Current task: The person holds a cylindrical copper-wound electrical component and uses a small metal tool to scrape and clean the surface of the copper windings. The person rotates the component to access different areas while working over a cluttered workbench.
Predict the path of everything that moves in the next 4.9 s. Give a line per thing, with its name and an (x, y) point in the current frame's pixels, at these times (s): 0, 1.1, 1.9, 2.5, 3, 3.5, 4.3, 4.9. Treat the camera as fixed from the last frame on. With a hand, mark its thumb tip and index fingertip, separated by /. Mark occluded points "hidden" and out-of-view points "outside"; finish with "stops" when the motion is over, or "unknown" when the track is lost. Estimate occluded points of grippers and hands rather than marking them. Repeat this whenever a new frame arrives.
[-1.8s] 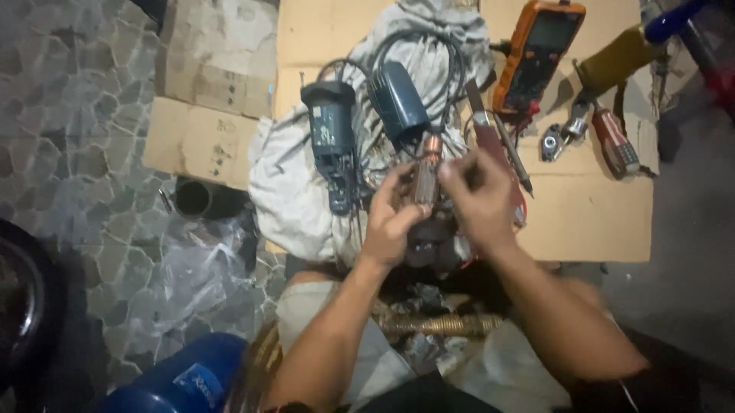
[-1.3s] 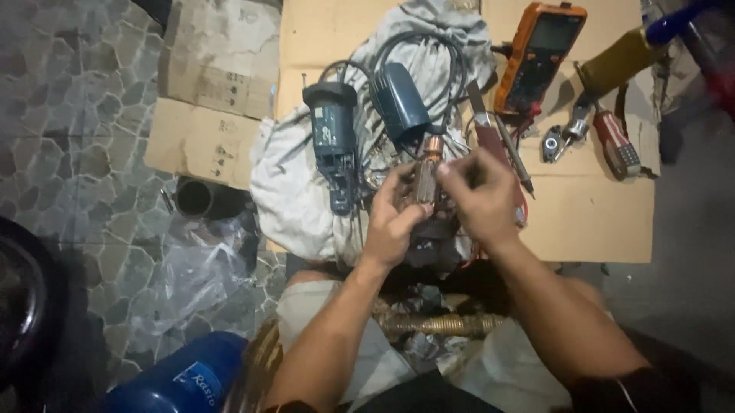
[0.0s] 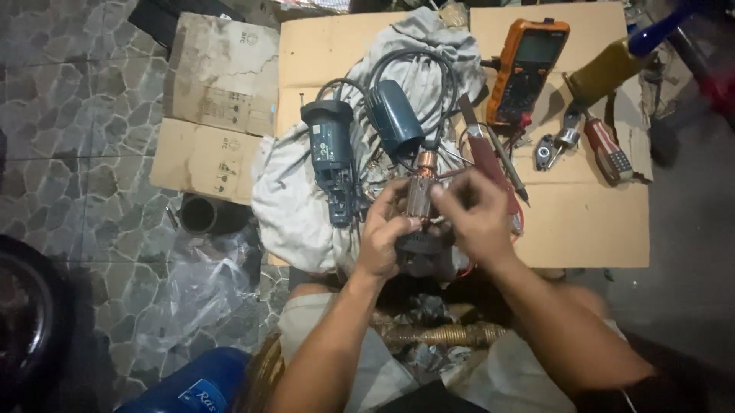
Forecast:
left hand: (421, 229)/(423, 190) (416, 221)/(412, 177) (420, 225)/(401, 188) (427, 220)/(405, 186) (424, 223)/(406, 188) (425, 224)/(407, 188) (427, 224)/(408, 187) (423, 226)/(414, 195)
right hand: (429, 190)/(440, 203) (431, 194)/(441, 209) (426, 190)/(429, 190) (431, 187)/(433, 190) (429, 193)/(432, 190) (438, 199)/(441, 197) stops

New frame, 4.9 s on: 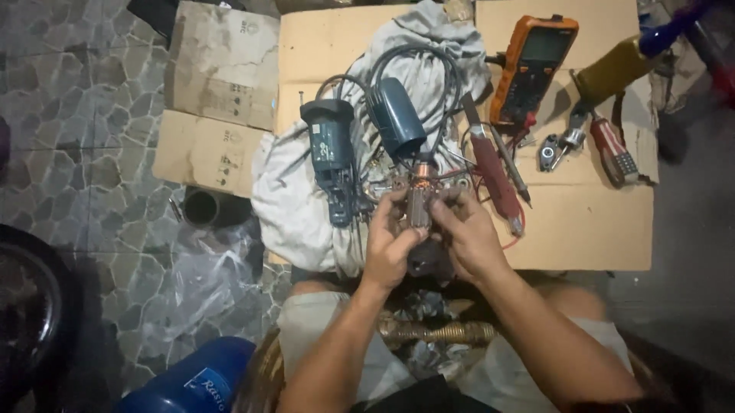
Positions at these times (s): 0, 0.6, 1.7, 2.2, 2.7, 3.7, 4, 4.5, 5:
right hand: (430, 198)/(436, 195) (435, 191)/(439, 188) (438, 192)/(444, 188) (438, 199)/(444, 193) (432, 207)/(443, 197) (425, 198)/(452, 173) (430, 195)/(454, 170) (425, 206)/(443, 182) (435, 215)/(448, 194)

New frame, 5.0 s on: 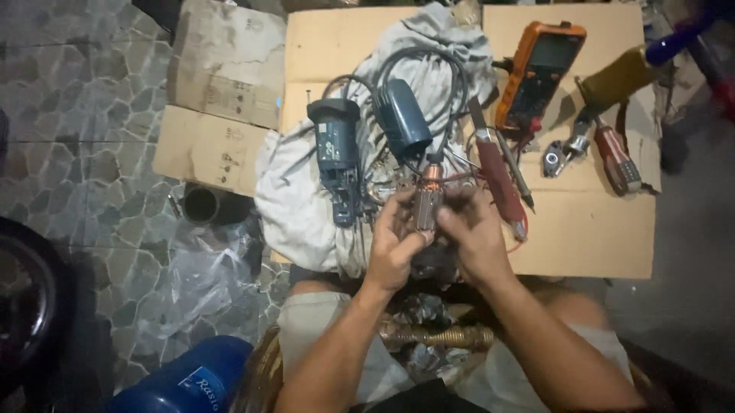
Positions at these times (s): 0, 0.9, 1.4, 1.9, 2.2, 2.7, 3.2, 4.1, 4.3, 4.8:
left hand: (427, 236)/(419, 196) (425, 238)/(423, 201) (431, 239)/(424, 200) (438, 234)/(422, 189) (436, 232)/(416, 185) (437, 232)/(418, 182) (434, 230)/(418, 182) (440, 227)/(419, 189) (445, 231)/(425, 189) (435, 231)/(415, 185)
right hand: (439, 215)/(452, 194) (439, 217)/(456, 193) (441, 201)/(463, 173) (440, 198)/(463, 170) (441, 192)/(463, 167) (431, 204)/(451, 180) (433, 213)/(444, 196) (441, 201)/(449, 186) (443, 198)/(455, 177) (439, 199)/(461, 172)

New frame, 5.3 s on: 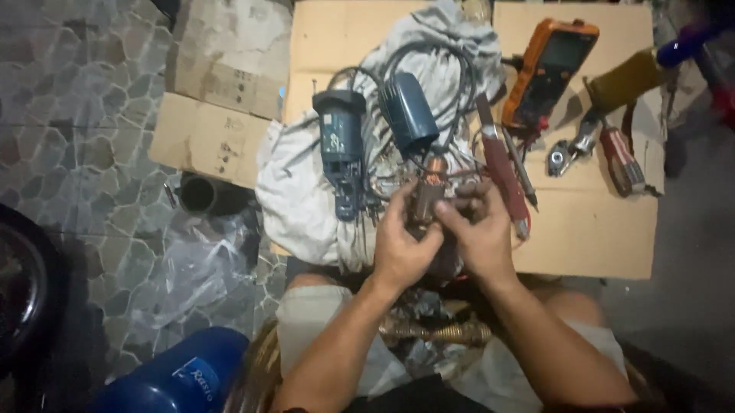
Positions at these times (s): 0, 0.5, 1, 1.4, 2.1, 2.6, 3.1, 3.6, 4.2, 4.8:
right hand: (438, 207)/(459, 189) (443, 203)/(450, 192) (442, 199)/(451, 193) (447, 196)/(451, 198) (445, 190)/(450, 190) (437, 202)/(443, 201) (437, 202)/(443, 202) (450, 191)/(453, 195) (445, 199)/(452, 204) (445, 201)/(452, 201)

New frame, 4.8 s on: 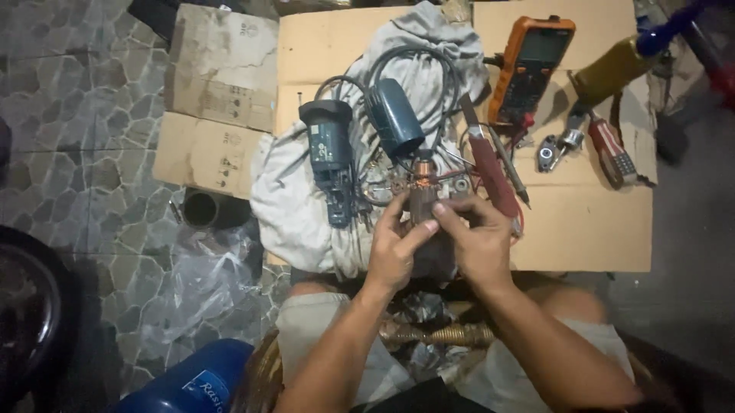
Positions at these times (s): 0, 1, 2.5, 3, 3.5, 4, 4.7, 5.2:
copper-wound motor armature: (423, 205) (424, 204) (418, 203) (424, 205) (420, 204) (418, 204) (398, 201) (416, 200)
red utility knife: (487, 164) (487, 164) (487, 164) (487, 164) (487, 164) (484, 156) (491, 162) (477, 198)
left hand: (432, 226)/(420, 192) (430, 219)/(416, 191) (414, 220)/(410, 194) (420, 219)/(422, 193) (420, 220)/(409, 190) (421, 219)/(414, 191) (406, 219)/(398, 189) (422, 217)/(407, 184)
right hand: (435, 205)/(441, 204) (436, 191)/(442, 190) (432, 205)/(439, 207) (437, 190)/(444, 190) (430, 203)/(440, 200) (463, 170)/(476, 150) (494, 159)/(494, 132) (471, 196)/(471, 161)

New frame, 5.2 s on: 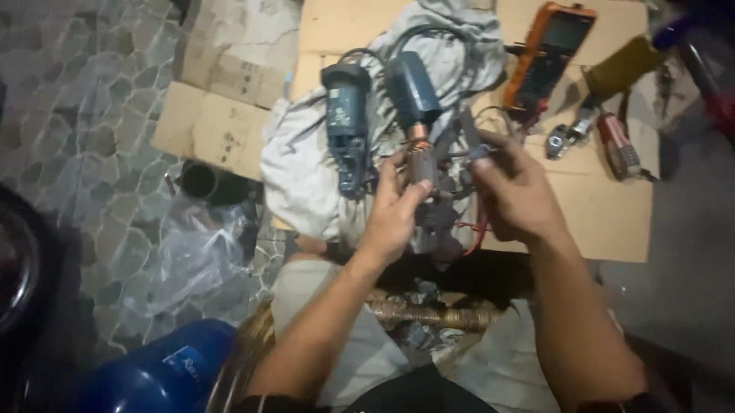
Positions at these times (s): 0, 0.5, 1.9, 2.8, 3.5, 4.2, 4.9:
copper-wound motor armature: (423, 169) (411, 157) (421, 167) stops
red utility knife: (483, 170) (453, 169) (443, 165) stops
left hand: (428, 184)/(414, 154) (418, 173)/(408, 141) (441, 186)/(419, 138) (432, 179)/(413, 143) (436, 191)/(426, 150) (439, 191)/(423, 151) (435, 188)/(417, 145)
right hand: (477, 169)/(478, 137) (459, 189)/(442, 147) (455, 194)/(436, 167) (452, 196)/(435, 168) (457, 200)/(442, 159) (456, 200)/(436, 180) (453, 202)/(436, 181)

